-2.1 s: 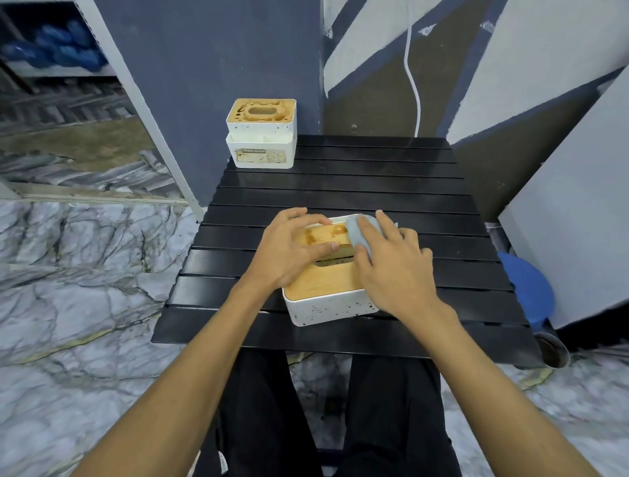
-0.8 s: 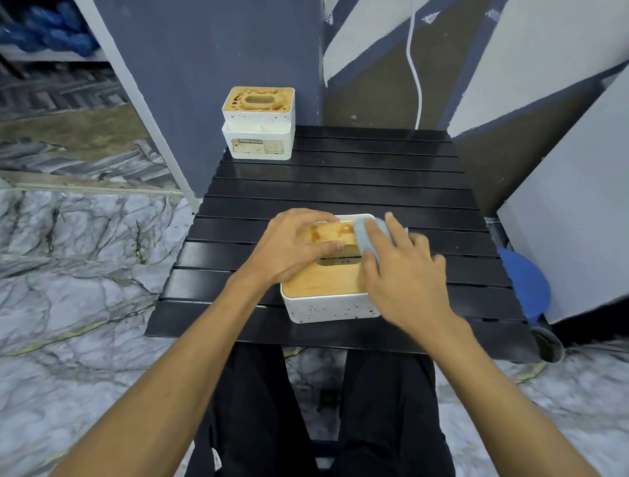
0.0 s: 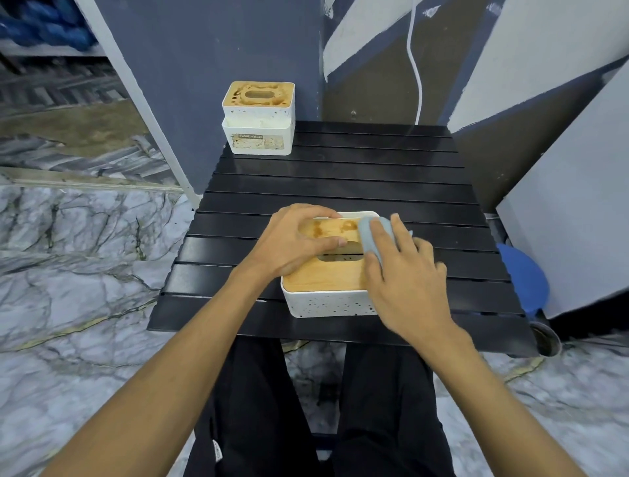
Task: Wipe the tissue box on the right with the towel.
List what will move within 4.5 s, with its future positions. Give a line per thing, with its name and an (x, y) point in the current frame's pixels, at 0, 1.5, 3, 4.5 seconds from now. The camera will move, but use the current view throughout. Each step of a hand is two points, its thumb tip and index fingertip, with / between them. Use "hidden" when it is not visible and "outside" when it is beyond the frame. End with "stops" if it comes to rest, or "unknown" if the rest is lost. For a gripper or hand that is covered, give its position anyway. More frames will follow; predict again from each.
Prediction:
light blue towel: (377, 238) (383, 260) (367, 247) (354, 221)
left hand: (346, 236)/(341, 215) (347, 242)/(347, 220) (330, 220)/(316, 185) (323, 216)/(319, 194)
right hand: (371, 252)/(377, 218) (374, 275)/(377, 241) (361, 263)/(355, 230) (345, 231)/(343, 204)

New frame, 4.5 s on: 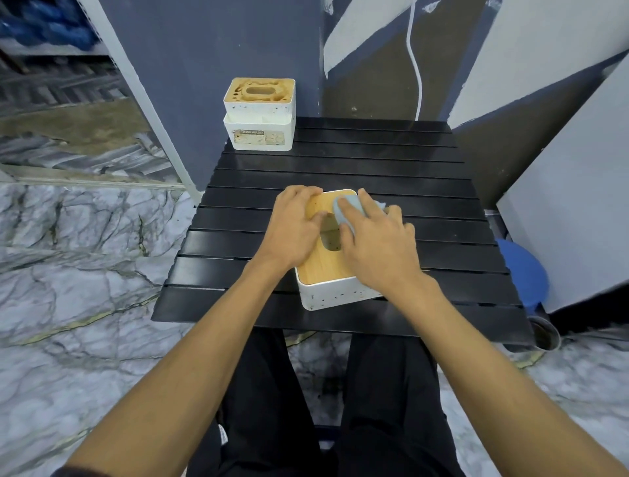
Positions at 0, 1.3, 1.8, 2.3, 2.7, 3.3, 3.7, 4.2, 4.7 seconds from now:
white tissue box with wooden lid: (337, 252) (336, 251) (334, 252) (332, 261) stops
light blue towel: (354, 213) (357, 225) (353, 220) (360, 218) (345, 205) (356, 207) (351, 204) (372, 223) (382, 224)
left hand: (323, 209)/(319, 187) (324, 210)/(324, 188) (326, 211)/(327, 189) (327, 229)/(299, 197) (321, 224)/(305, 197) (322, 225)/(303, 195) (322, 227)/(304, 196) (327, 226)/(318, 200) (359, 233)/(345, 217)
right hand: (344, 223)/(343, 197) (349, 236)/(349, 207) (348, 235)/(345, 205) (352, 231)/(345, 201) (335, 217)/(326, 194) (345, 219)/(337, 194) (341, 211)/(333, 186) (370, 229)/(363, 201) (385, 229)/(375, 202)

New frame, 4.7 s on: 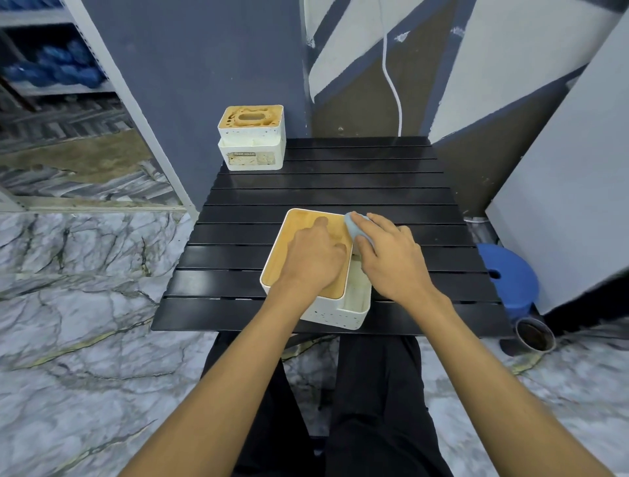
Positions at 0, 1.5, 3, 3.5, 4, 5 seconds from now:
white tissue box with wooden lid: (318, 268) (311, 251) (310, 252) (314, 252) (308, 255) (315, 262)
light blue towel: (360, 229) (345, 267) (329, 232) (338, 236) (324, 229) (311, 245)
left hand: (338, 238)/(327, 224) (276, 211)/(280, 193) (283, 212)/(287, 195) (284, 211)/(290, 192) (283, 214)/(285, 190) (283, 214)/(291, 194)
right hand: (362, 233)/(353, 210) (344, 275)/(334, 242) (326, 240)/(318, 217) (336, 244)/(328, 220) (321, 240)/(310, 215) (308, 262)/(295, 233)

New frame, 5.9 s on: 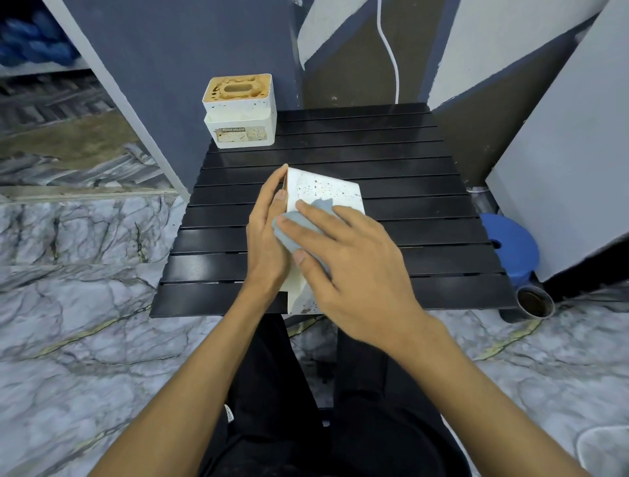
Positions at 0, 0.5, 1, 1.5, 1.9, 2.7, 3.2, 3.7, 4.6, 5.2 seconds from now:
white tissue box with wooden lid: (319, 242) (316, 244) (311, 245) (312, 233) (318, 232) (313, 234) (315, 234) (324, 235) (330, 235) (331, 237)
light blue towel: (306, 228) (311, 224) (319, 214) (339, 207) (347, 202) (328, 212) (336, 206) (346, 198) (329, 211) (358, 215)
left hand: (283, 190)/(290, 169) (279, 195)/(287, 174) (273, 192)/(281, 178) (271, 186)/(278, 171) (280, 186)/(289, 171) (273, 189)/(284, 173) (279, 188)/(292, 171) (291, 188)/(301, 170) (296, 188)/(307, 169) (303, 189)/(312, 169)
right hand: (303, 245)/(287, 218) (308, 239)/(296, 210) (316, 228)/(307, 205) (330, 220)/(326, 186) (335, 214)/(334, 180) (313, 227)/(310, 190) (324, 223)/(320, 186) (329, 214)/(327, 174) (324, 231)/(314, 189) (346, 227)/(345, 186)

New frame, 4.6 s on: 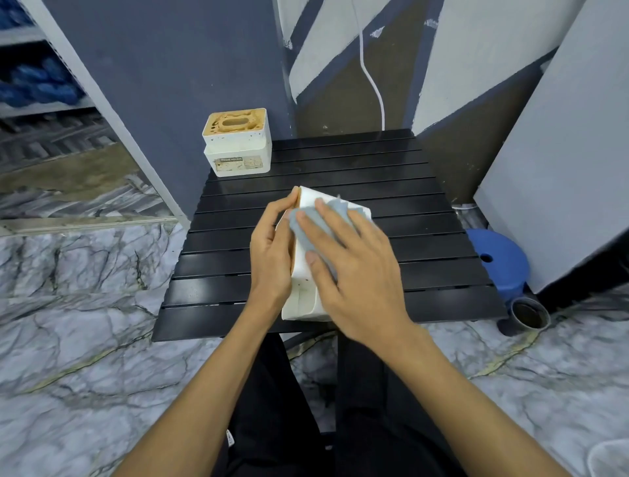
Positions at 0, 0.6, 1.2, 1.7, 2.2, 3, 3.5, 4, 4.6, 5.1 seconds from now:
white tissue box with wooden lid: (323, 254) (324, 255) (307, 266) (304, 258) (298, 258) (298, 258) (293, 252) (283, 251) (289, 262) (281, 264)
light blue towel: (321, 231) (348, 233) (320, 266) (311, 243) (295, 223) (328, 222) (319, 228) (315, 243) (319, 239) (307, 263)
left hand: (290, 211)/(300, 194) (297, 212)/(305, 193) (264, 218)/(272, 210) (256, 210)/(262, 199) (254, 212)/(263, 212) (253, 210)/(261, 211) (247, 206)/(254, 210) (238, 205)/(245, 213) (243, 218)/(249, 215) (232, 217)/(240, 231)
right hand: (317, 249)/(306, 212) (337, 245)/(335, 208) (297, 291)/(289, 248) (286, 263)/(284, 222) (273, 244)/(265, 206) (305, 238)/(307, 197) (300, 246)/(298, 207) (295, 264)/(288, 226) (295, 260)/(294, 220) (283, 281)/(279, 245)

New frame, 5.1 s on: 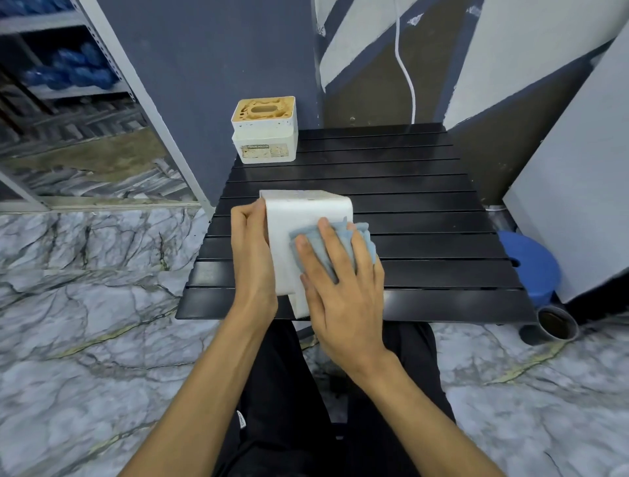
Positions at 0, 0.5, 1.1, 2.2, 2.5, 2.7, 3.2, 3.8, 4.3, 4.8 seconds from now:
white tissue box with wooden lid: (308, 251) (315, 230) (318, 228) (326, 228) (324, 229) (324, 229) (325, 229) (313, 228) stops
light blue towel: (334, 251) (349, 240) (341, 252) (353, 236) (331, 230) (342, 228) (340, 224) (336, 232) (324, 233) (327, 239)
left hand: (263, 201)/(269, 216) (284, 207)/(289, 195) (291, 194)/(301, 181) (303, 197)/(315, 183) (296, 199)/(308, 183) (297, 200)/(309, 184) (302, 196)/(314, 183) (309, 173)/(322, 163) (290, 187)/(301, 172) (284, 197)/(295, 177)
right hand: (309, 268)/(308, 231) (332, 255)/(333, 223) (333, 265)/(328, 235) (350, 238)/(345, 210) (320, 243)/(311, 211) (338, 235)/(331, 205) (336, 230)/(328, 201) (331, 238)/(325, 209) (315, 243)/(309, 212) (311, 252)/(307, 219)

